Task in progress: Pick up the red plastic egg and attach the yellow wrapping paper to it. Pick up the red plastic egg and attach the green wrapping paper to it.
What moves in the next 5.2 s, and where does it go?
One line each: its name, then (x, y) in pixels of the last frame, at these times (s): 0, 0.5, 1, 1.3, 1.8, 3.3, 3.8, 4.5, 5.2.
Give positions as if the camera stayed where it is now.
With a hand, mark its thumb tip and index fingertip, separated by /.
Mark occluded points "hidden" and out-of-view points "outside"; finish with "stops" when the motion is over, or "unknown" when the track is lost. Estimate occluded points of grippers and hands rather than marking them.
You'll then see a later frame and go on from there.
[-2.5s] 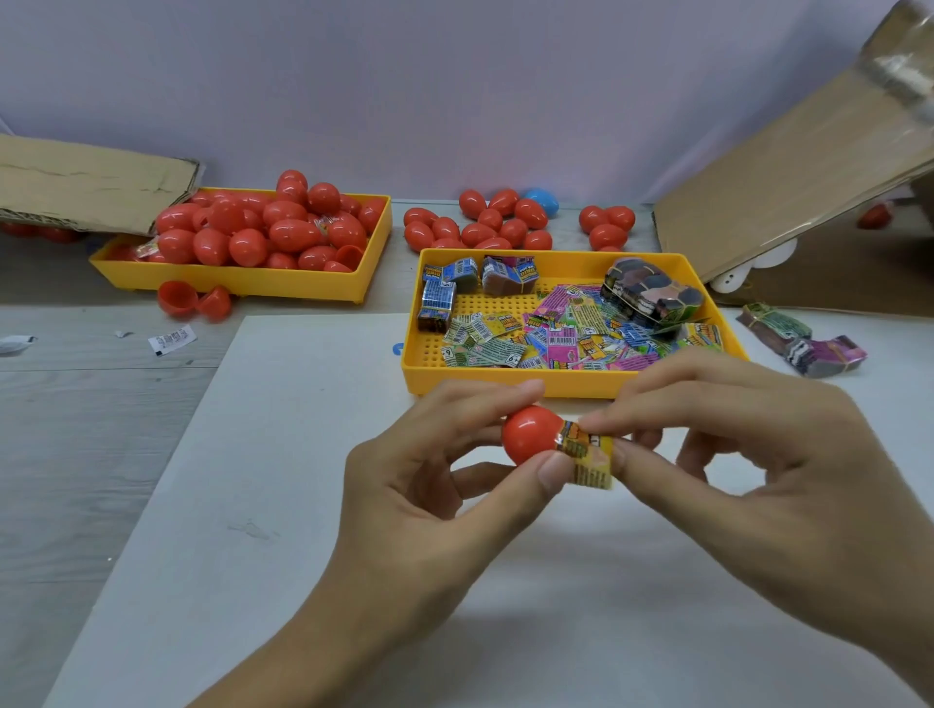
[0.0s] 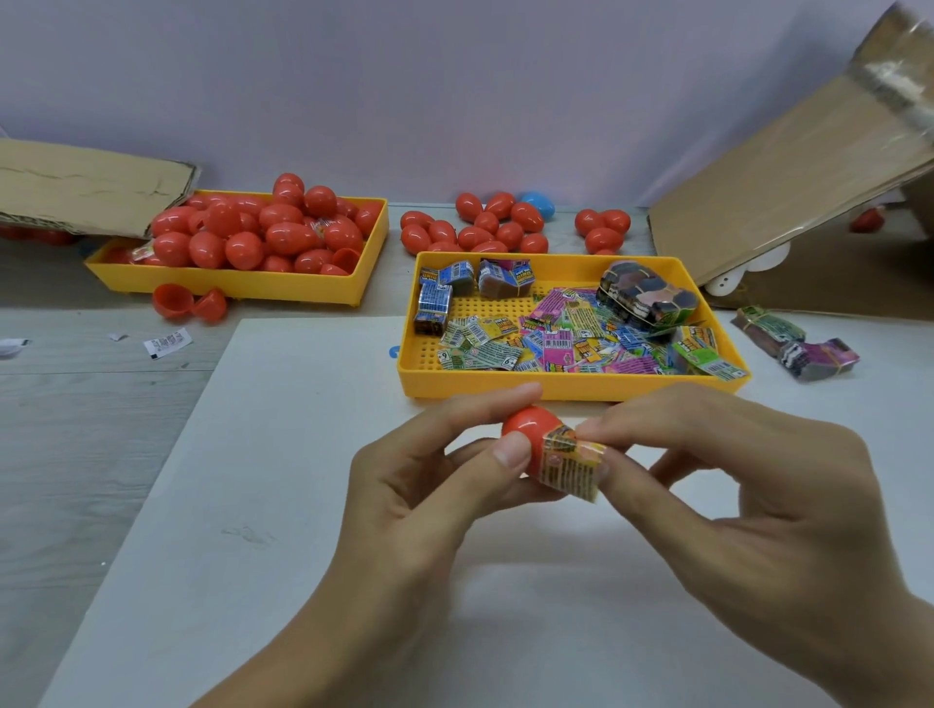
red plastic egg: hidden hidden hidden (545, 451) (558, 450) (564, 445) (547, 431) outside hidden
yellow wrapper sleeve: hidden hidden hidden (591, 462) (594, 466) (564, 445) (544, 431) outside hidden

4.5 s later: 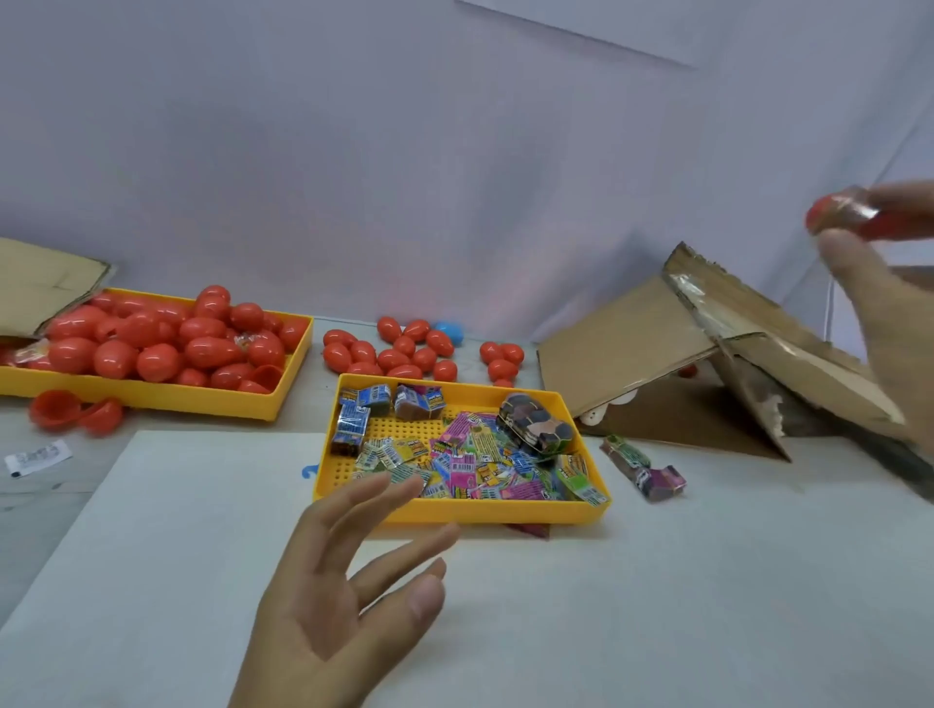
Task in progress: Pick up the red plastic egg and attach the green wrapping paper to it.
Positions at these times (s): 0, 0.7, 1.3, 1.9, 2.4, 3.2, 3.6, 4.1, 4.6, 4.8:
red plastic egg: (212, 352) (212, 352) (315, 431) (445, 530) (440, 525) (430, 521) (442, 538) (435, 530) (303, 452) (346, 469)
left hand: (475, 672)/(412, 495) (257, 391)/(261, 379) (307, 343)/(288, 314) (442, 539)/(421, 509) (430, 556)/(428, 507) (408, 537)/(419, 481) (445, 577)/(433, 510) (420, 536)/(428, 514) (286, 447)/(302, 454) (335, 460)/(334, 463)
right hand: (834, 229)/(856, 177) (436, 589)/(412, 594) (462, 557)/(431, 565) (459, 496)/(435, 537) (459, 525)/(433, 529) (438, 554)/(437, 515) (467, 503)/(446, 520) (431, 570)/(435, 518) (369, 566)/(404, 470) (379, 516)/(406, 473)

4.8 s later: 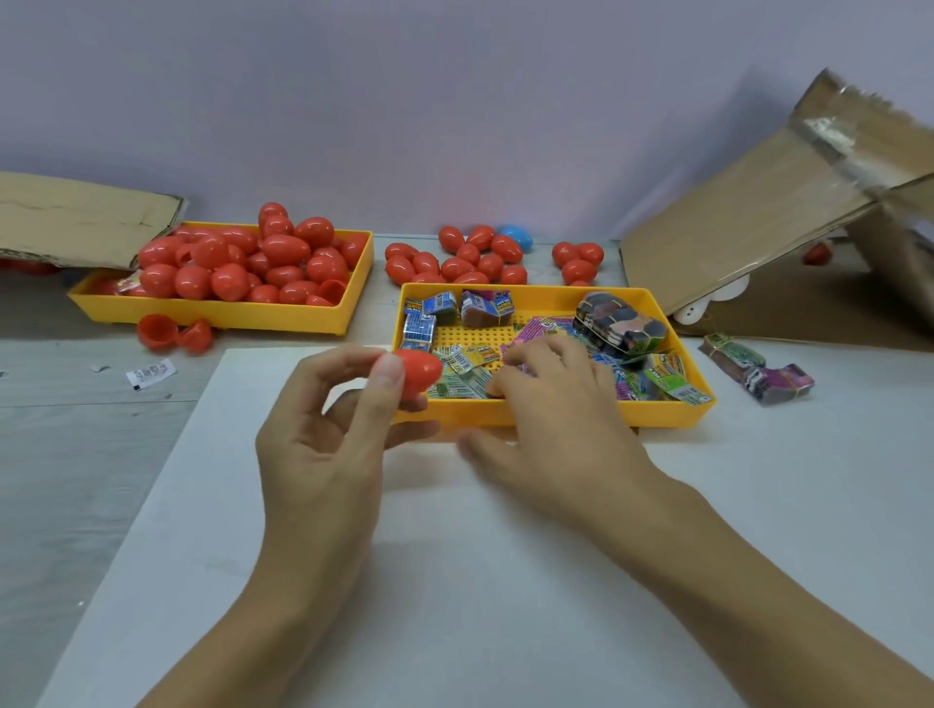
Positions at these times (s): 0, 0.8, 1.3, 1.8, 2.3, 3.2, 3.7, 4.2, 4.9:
red plastic egg: (413, 371) (488, 457) (498, 476) (469, 470) (485, 480) (457, 497) (455, 498) (450, 497) (459, 500)
green wrapper sleeve: hidden (523, 408) (537, 463) (531, 465) (555, 468) (526, 472) (517, 489) stops
left hand: (394, 351)/(395, 356) (461, 439)/(513, 444) (517, 455)/(537, 449) (520, 462)/(519, 470) (536, 475)/(537, 475) (511, 487)/(512, 492) (508, 475)/(493, 499) (500, 476)/(486, 499) (504, 477)/(485, 498)
right hand: (451, 417)/(477, 378) (545, 439)/(533, 384) (555, 475)/(537, 395) (544, 485)/(534, 458) (557, 477)/(569, 498) (526, 506)/(529, 468) (525, 536)/(501, 460) (520, 537)/(494, 457) (539, 508)/(515, 451)

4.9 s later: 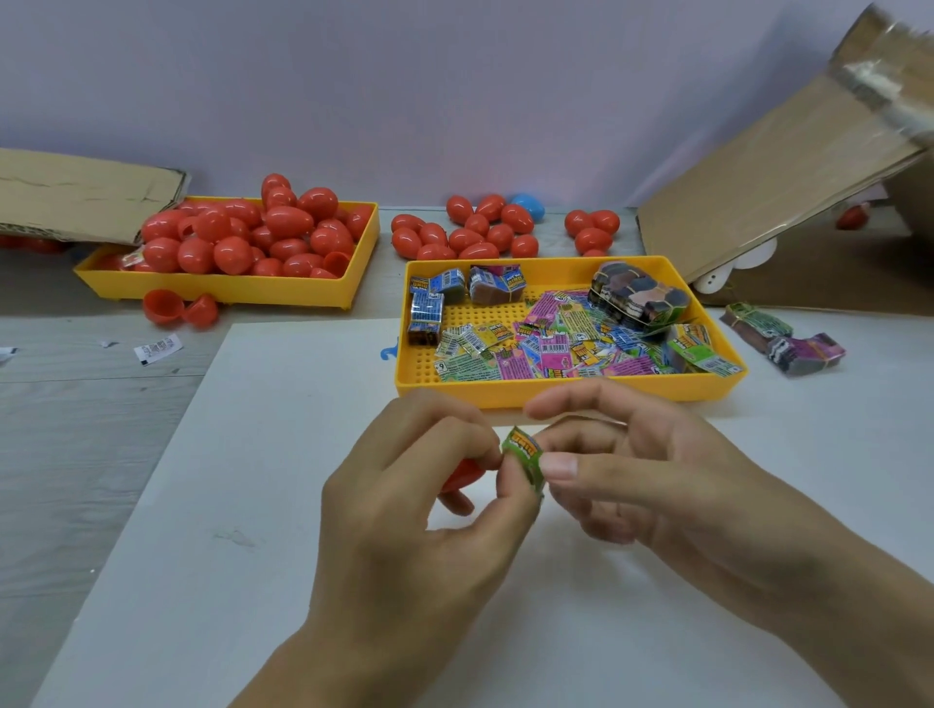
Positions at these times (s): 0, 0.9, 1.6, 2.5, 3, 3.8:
red plastic egg: (463, 472) (455, 469) (493, 442) (501, 442) (506, 447) (484, 411)
green wrapper sleeve: (524, 455) (549, 453) (555, 445) (560, 458) (565, 471) (534, 434)
left hand: (510, 448)/(490, 469) (527, 465)/(522, 464) (534, 454)/(546, 394) (513, 448)/(544, 385) (529, 453)/(547, 382) (496, 422)/(501, 334)
right hand: (546, 479)/(521, 422) (555, 460)/(536, 447) (561, 432)/(542, 421) (565, 429)/(557, 433) (556, 446)/(544, 439) (593, 438)/(531, 426)

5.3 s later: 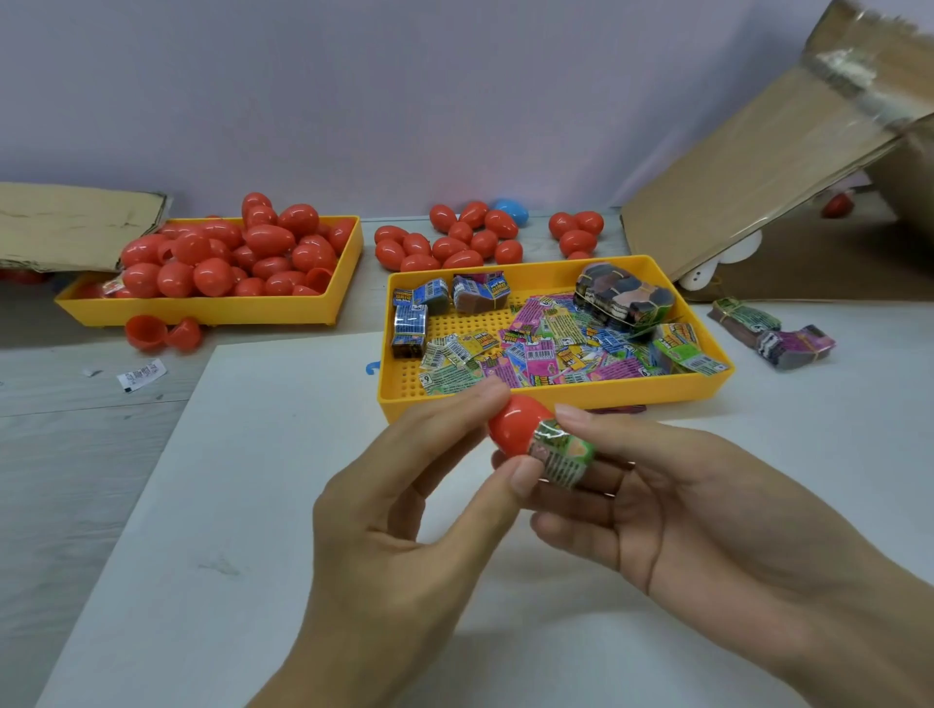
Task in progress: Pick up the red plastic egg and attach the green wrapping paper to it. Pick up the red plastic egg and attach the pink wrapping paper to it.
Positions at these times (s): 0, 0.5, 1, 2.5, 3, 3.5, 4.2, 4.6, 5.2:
red plastic egg: (525, 429) (536, 438) (548, 453) (522, 449) hidden hidden hidden hidden hidden
green wrapper sleeve: (560, 453) (560, 456) (564, 461) (530, 451) hidden hidden hidden hidden hidden
red plastic egg: hidden hidden hidden hidden hidden hidden hidden (332, 217) (524, 418)
right hand: (542, 446)/(506, 427) (537, 437)/(498, 422) (560, 419)/(505, 438) (546, 439)/(509, 442) unknown

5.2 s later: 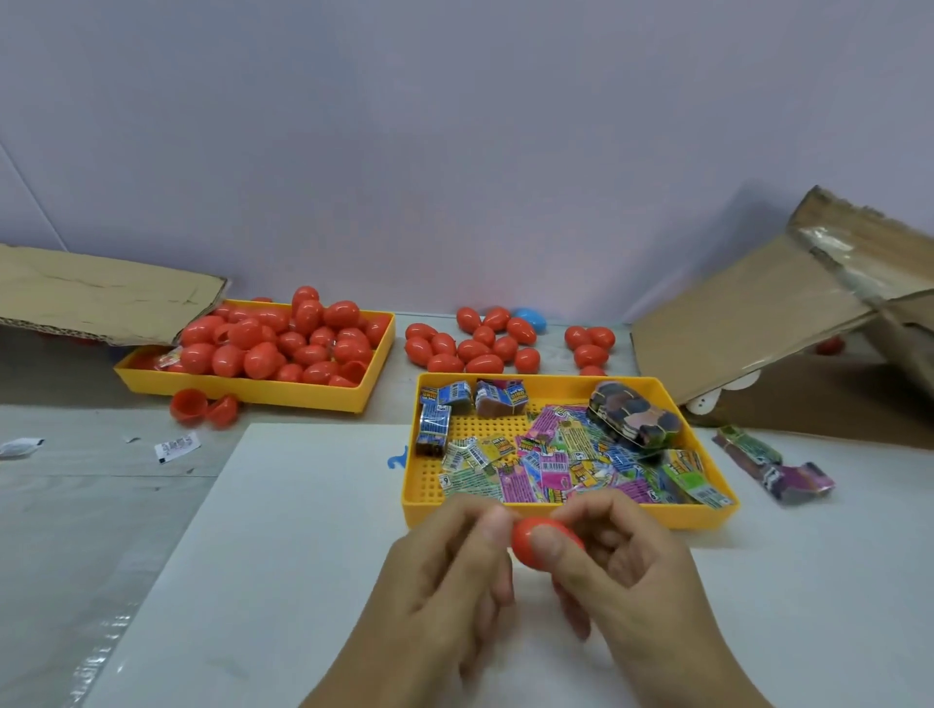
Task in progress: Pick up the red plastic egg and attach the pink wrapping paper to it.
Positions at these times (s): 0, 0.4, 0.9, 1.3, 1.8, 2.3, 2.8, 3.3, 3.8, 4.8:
red plastic egg: (543, 543) (523, 522) (524, 530) (528, 530) (516, 529) (502, 514) (494, 529) (503, 543) (515, 583) (483, 556)
pink wrapper sleeve: hidden hidden (623, 498) (623, 498) (623, 498) (629, 495) (635, 493) (592, 554) (575, 615) (545, 570)
left hand: (514, 533)/(525, 539) (521, 559)/(502, 512) (480, 501)/(510, 521) (511, 563)/(518, 518) (497, 522)/(521, 518) (489, 520)/(500, 493) (501, 539)/(490, 502) (479, 523)/(516, 524) (550, 588)/(574, 575) (518, 550)/(521, 543)
right hand: (509, 574)/(538, 542) (531, 554)/(526, 502) (531, 569)/(522, 507) (564, 519)/(531, 542) (538, 570)/(525, 501) (593, 501)/(610, 491) (613, 491)/(614, 477) (569, 591)/(567, 471) (542, 640)/(536, 469) (535, 592)/(534, 517)

